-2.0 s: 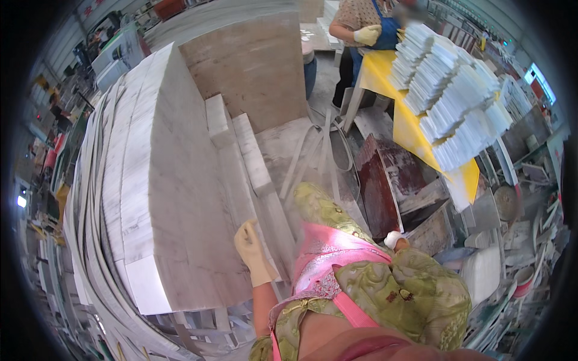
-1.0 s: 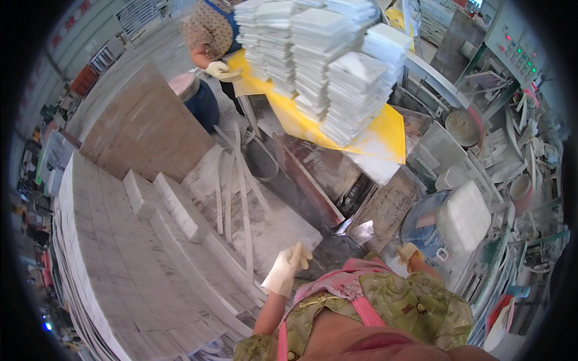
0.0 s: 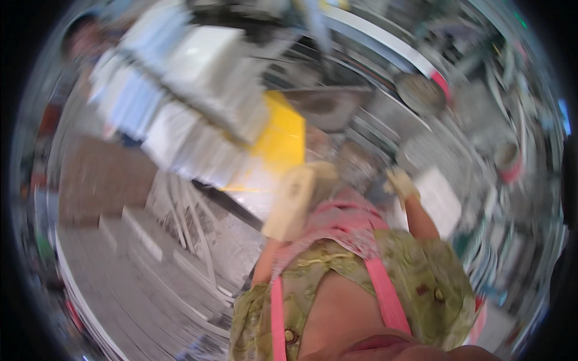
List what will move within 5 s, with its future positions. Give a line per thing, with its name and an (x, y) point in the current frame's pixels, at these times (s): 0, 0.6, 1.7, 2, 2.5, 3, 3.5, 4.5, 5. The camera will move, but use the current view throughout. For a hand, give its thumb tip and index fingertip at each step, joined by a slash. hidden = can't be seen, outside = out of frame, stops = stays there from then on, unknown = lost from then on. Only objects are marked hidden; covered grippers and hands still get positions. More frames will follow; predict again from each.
white marble tile: hidden (420, 69) (391, 54) (382, 50) (276, 153) (255, 179) (246, 189) (247, 196) (254, 185)
white marble tile: hidden hidden hidden hidden hidden hidden (395, 50) (371, 35) (323, 79)
left hand: (312, 170)/(330, 173) (334, 77)/(339, 86) (336, 93)/(339, 94) (328, 116)/(327, 118) (282, 157)/(276, 164) (270, 172)/(258, 183) (262, 179)/(242, 190) (262, 186)/(240, 198) (264, 173)/(255, 189)
right hand: (385, 173)/(388, 174) (422, 83)/(419, 62) (406, 59)/(398, 49) (383, 43)/(386, 40) (283, 163)/(279, 152) (340, 101)/(327, 94) (399, 62)/(393, 42) (375, 45)/(365, 32) (330, 76)/(323, 84)

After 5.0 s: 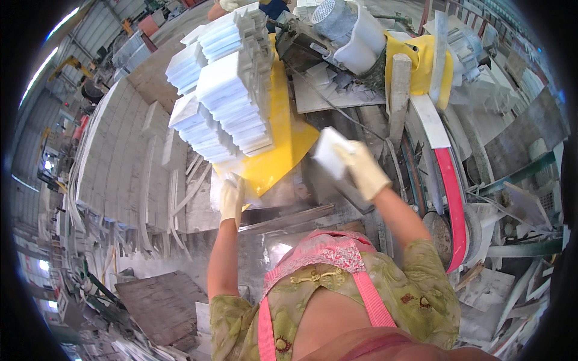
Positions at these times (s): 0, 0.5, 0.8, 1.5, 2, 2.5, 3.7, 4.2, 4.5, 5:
white marble tile: (331, 152) (251, 172) (242, 173) hidden hidden hidden hidden hidden hidden hidden
white marble tile: (437, 137) (437, 137) (437, 137) (442, 146) (443, 150) (443, 156) (444, 163) (444, 166) (444, 167) (445, 175)
left hand: (242, 179)/(233, 183) (240, 171)/(241, 181) (252, 177)/(246, 178) (244, 175)/(230, 176) (242, 175)/(226, 174) (243, 176)/(229, 173) (246, 175)/(230, 172) stops
right hand: (337, 154)/(331, 157) (245, 181)/(253, 171) (247, 188)/(245, 170) (419, 143)/(425, 135) (422, 156)/(435, 142) (423, 157)/(434, 146) (427, 158)/(435, 156) (428, 161)/(435, 161) (429, 162)/(435, 163) (436, 139)/(445, 134)

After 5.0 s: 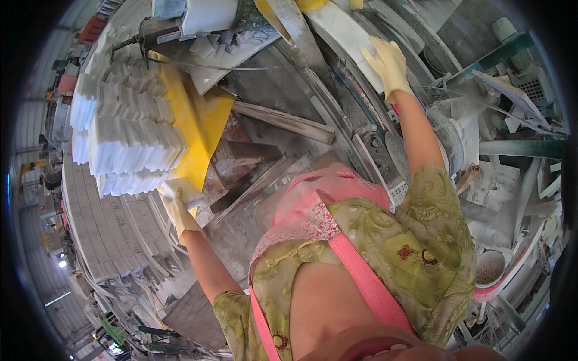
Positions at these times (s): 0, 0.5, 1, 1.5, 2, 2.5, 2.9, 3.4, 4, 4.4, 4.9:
white marble tile: (384, 88) (384, 88) (384, 88) (384, 88) (404, 101) (386, 80) (387, 72) (207, 151) (188, 178) (182, 178) hidden
left hand: (179, 188)/(170, 186) (178, 191)/(167, 198) (178, 194)/(166, 199) (177, 188)/(168, 188) (177, 186)/(169, 185) (181, 185)/(171, 189) (183, 184)/(178, 189) (182, 181)/(177, 184) (179, 178)/(180, 183) (189, 177)/(181, 189) (185, 181)/(178, 188)
right hand: (359, 48)/(370, 37) (319, 25)/(331, 14) (335, 35)/(341, 19) (399, 96)/(396, 66) (410, 109)/(407, 91) (393, 89)/(385, 67) (384, 79)/(391, 67) (201, 155)/(200, 154) (188, 201)/(187, 181) (201, 188)/(201, 180) (206, 179)/(202, 168)

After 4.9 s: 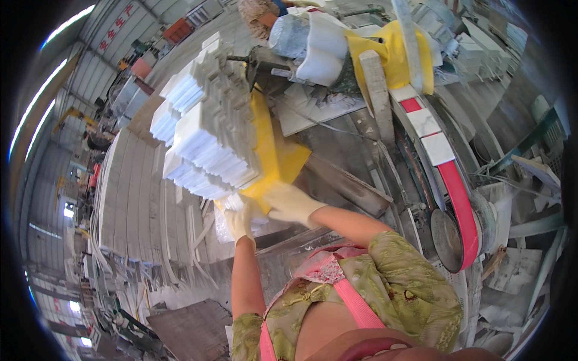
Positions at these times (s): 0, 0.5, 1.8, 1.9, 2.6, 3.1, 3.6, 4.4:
white marble tile: (438, 149) (438, 149) (438, 149) (438, 149) (438, 149) (438, 149) (438, 149) (454, 195)
grey-veined white marble tile: (424, 123) (425, 124) (430, 134) (430, 134) (433, 139) (431, 143) (439, 149) (443, 163)
right hand: (272, 209)/(271, 199) (413, 132)/(421, 118) (422, 145)/(429, 131) (422, 145)/(429, 132) (425, 151)/(432, 140) (420, 131)/(428, 117) (422, 141)/(431, 127) (452, 210)/(453, 176)

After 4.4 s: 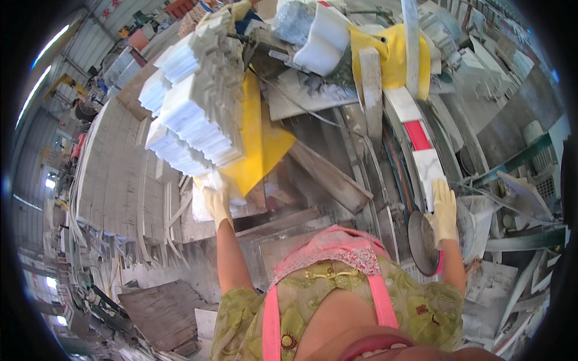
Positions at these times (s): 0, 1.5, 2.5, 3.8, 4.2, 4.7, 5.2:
white marble tile: (437, 197) (284, 166) (233, 187) hidden hidden hidden hidden
grey-veined white marble tile: (428, 166) (299, 156) (231, 186) hidden hidden hidden hidden
white marble tile: (407, 111) (407, 111) (407, 111) (414, 130) (419, 143) (422, 146) (423, 148)
right hand: (431, 214)/(437, 181) (303, 157)/(299, 159) (236, 209)/(236, 174) (401, 140)/(411, 123) (407, 153)/(416, 135) (409, 160)/(418, 142) (410, 164)/(419, 148)

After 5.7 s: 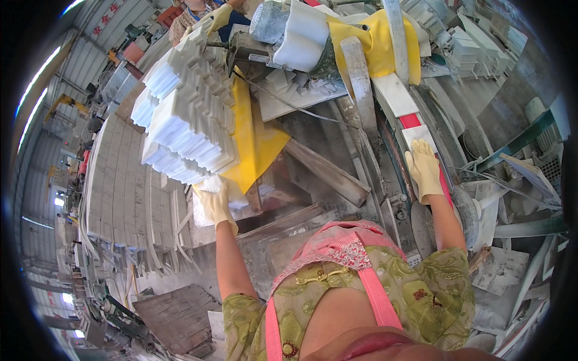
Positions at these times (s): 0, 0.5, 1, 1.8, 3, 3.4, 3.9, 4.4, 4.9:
white marble tile: (208, 185) (208, 185) (208, 185) (208, 184) (212, 184) (209, 188) (215, 185) (218, 185) (219, 186)
white marble tile: (418, 140) (420, 142) (422, 145) (423, 151) (414, 129) (409, 120) (342, 121) (234, 174) (225, 182)
left hand: (226, 183)/(199, 184) (226, 185)/(201, 186) (226, 184)/(199, 184) (224, 183)/(196, 179) (223, 183)/(209, 183) (226, 187)/(200, 191) (231, 182)/(212, 189) stops
right hand: (408, 154)/(416, 142) (409, 156)/(417, 146) (413, 150)/(419, 154) (414, 154)/(420, 161) (408, 135)/(406, 115) (405, 127)/(401, 109) (349, 114)/(352, 119) (236, 182)/(245, 180) (231, 193)/(236, 185)

